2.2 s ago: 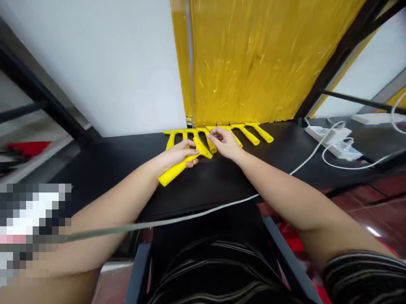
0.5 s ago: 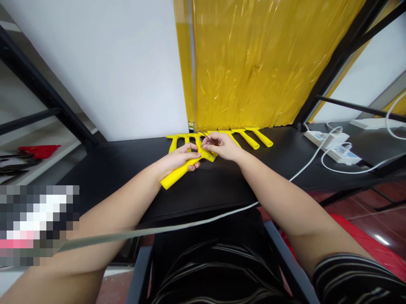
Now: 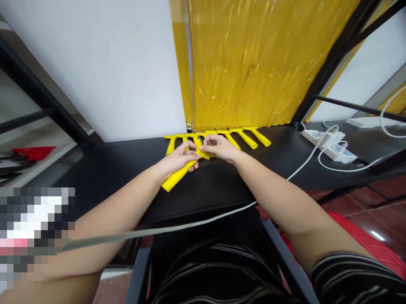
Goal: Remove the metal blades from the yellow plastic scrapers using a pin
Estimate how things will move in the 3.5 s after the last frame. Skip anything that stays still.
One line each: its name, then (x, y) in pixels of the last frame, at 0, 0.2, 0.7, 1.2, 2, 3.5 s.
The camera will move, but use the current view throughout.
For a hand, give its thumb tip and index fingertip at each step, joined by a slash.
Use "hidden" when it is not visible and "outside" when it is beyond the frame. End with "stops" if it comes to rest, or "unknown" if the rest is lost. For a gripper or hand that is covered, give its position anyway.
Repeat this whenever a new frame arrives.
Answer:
yellow plastic scraper: (186, 168) (186, 168) (178, 159) stops
left hand: (203, 156)/(194, 149) (203, 155)/(195, 149) (191, 145)/(182, 139) (193, 146)/(185, 139) (188, 144)/(181, 138) (189, 145)/(182, 137)
right hand: (198, 150)/(206, 147) (197, 150)/(206, 145) (208, 146)/(203, 144) (207, 148)/(204, 145) (203, 141)/(208, 141) (202, 142)/(208, 146)

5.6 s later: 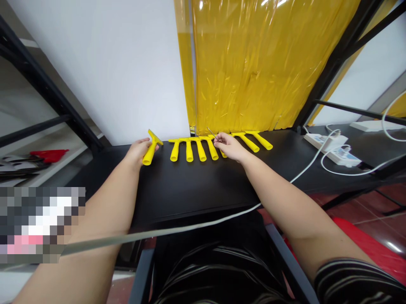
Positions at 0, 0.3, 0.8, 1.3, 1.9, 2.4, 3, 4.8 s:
thin metal pin tool: (213, 139) (212, 139) (212, 138) (210, 138) (212, 136) (236, 118) (205, 147) (157, 133)
yellow plastic scraper: (151, 149) (149, 156) (154, 153) (150, 151) (164, 151) (162, 152) (158, 149) (158, 149)
left hand: (154, 143)/(150, 138) (153, 152)/(151, 147) (159, 155)/(156, 146) (152, 153)/(151, 146) (168, 153)/(164, 147) (169, 148)/(165, 143) (208, 156)/(205, 157) (157, 141)/(159, 141)
right hand: (214, 144)/(215, 143) (213, 146)/(214, 145) (213, 147)/(214, 145) (212, 148)/(213, 146) (214, 147)/(215, 144) (231, 126)/(230, 127) (198, 156)/(201, 156) unknown

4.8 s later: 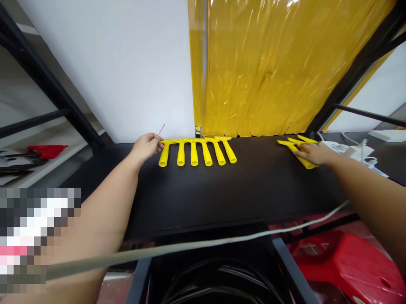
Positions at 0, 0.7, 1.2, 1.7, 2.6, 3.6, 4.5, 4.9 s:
thin metal pin tool: (160, 132) (186, 133) (195, 142) (189, 134) (212, 151) (211, 168) (228, 137) (211, 151)
yellow plastic scraper: (229, 150) (229, 150) (229, 150) (229, 150) (230, 153) (209, 159) (189, 160) (214, 165)
left hand: (160, 141)/(163, 141) (184, 144)/(185, 146) (201, 145)/(197, 145) (199, 141)/(193, 143) (211, 163)/(210, 153) (210, 149)/(206, 148) (190, 146)/(188, 143) (209, 149)/(207, 147)

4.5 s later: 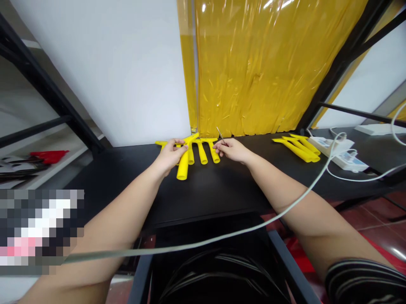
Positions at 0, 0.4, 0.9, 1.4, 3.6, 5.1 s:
thin metal pin tool: (221, 137) (205, 150) (222, 140) (220, 136) hidden (226, 148)
yellow plastic scraper: (176, 146) (176, 146) (176, 146) (176, 146) (174, 145) (149, 160)
yellow plastic scraper: (191, 155) (191, 155) (191, 155) (191, 155) (182, 144) (161, 156)
yellow plastic scraper: (202, 152) (202, 152) (202, 152) (202, 152) (191, 154) (201, 158)
yellow plastic scraper: (214, 152) (214, 152) (214, 152) (214, 152) (252, 147) (281, 148)
yellow plastic scraper: (185, 159) (207, 161) (228, 150) (226, 149) (271, 141) (287, 145)
left hand: (186, 147)/(184, 143) (203, 148)/(201, 147) (195, 156)/(198, 152) (205, 160)/(207, 156) (193, 154)/(194, 148) (201, 164)/(202, 158)
right hand: (216, 147)/(215, 150) (200, 162)/(206, 150) (222, 144)/(224, 146) (220, 140)/(220, 141) (249, 151)/(254, 151) (222, 137)/(226, 127)

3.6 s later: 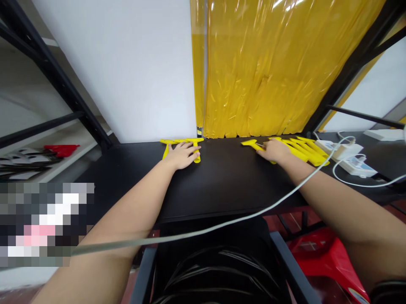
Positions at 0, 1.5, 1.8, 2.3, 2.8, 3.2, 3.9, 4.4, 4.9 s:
thin metal pin tool: hidden (232, 148) (223, 145) (222, 146) (219, 145) (220, 149) stops
yellow plastic scraper: (181, 143) (156, 156) stops
yellow plastic scraper: (190, 142) (168, 153) stops
yellow plastic scraper: (197, 152) (206, 157) (206, 159) (206, 158) (204, 156) (205, 157) stops
yellow plastic scraper: (258, 148) (288, 150) stops
yellow plastic scraper: (277, 142) (294, 146) stops
left hand: (198, 152)/(199, 147) (206, 162)/(208, 157) stops
right hand: (254, 151)/(259, 152) (228, 136)/(232, 127) (220, 141)/(228, 132) (217, 142)/(227, 137) (222, 130)/(223, 132) (223, 127)/(221, 134) (227, 124)/(225, 134) (222, 128)/(224, 134) (223, 128)/(224, 134)

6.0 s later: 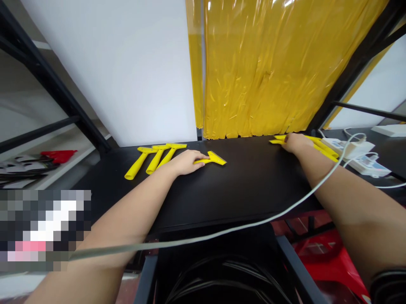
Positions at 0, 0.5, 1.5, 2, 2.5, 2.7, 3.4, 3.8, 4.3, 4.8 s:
thin metal pin tool: hidden (229, 145) (220, 143) (220, 145) stops
right hand: (282, 145)/(284, 142) (222, 135)/(223, 137) (216, 136)/(221, 134) (219, 134)/(226, 131) (220, 125)/(225, 131) (221, 123)/(222, 132) (223, 122)/(222, 133) (224, 122)/(224, 131) stops

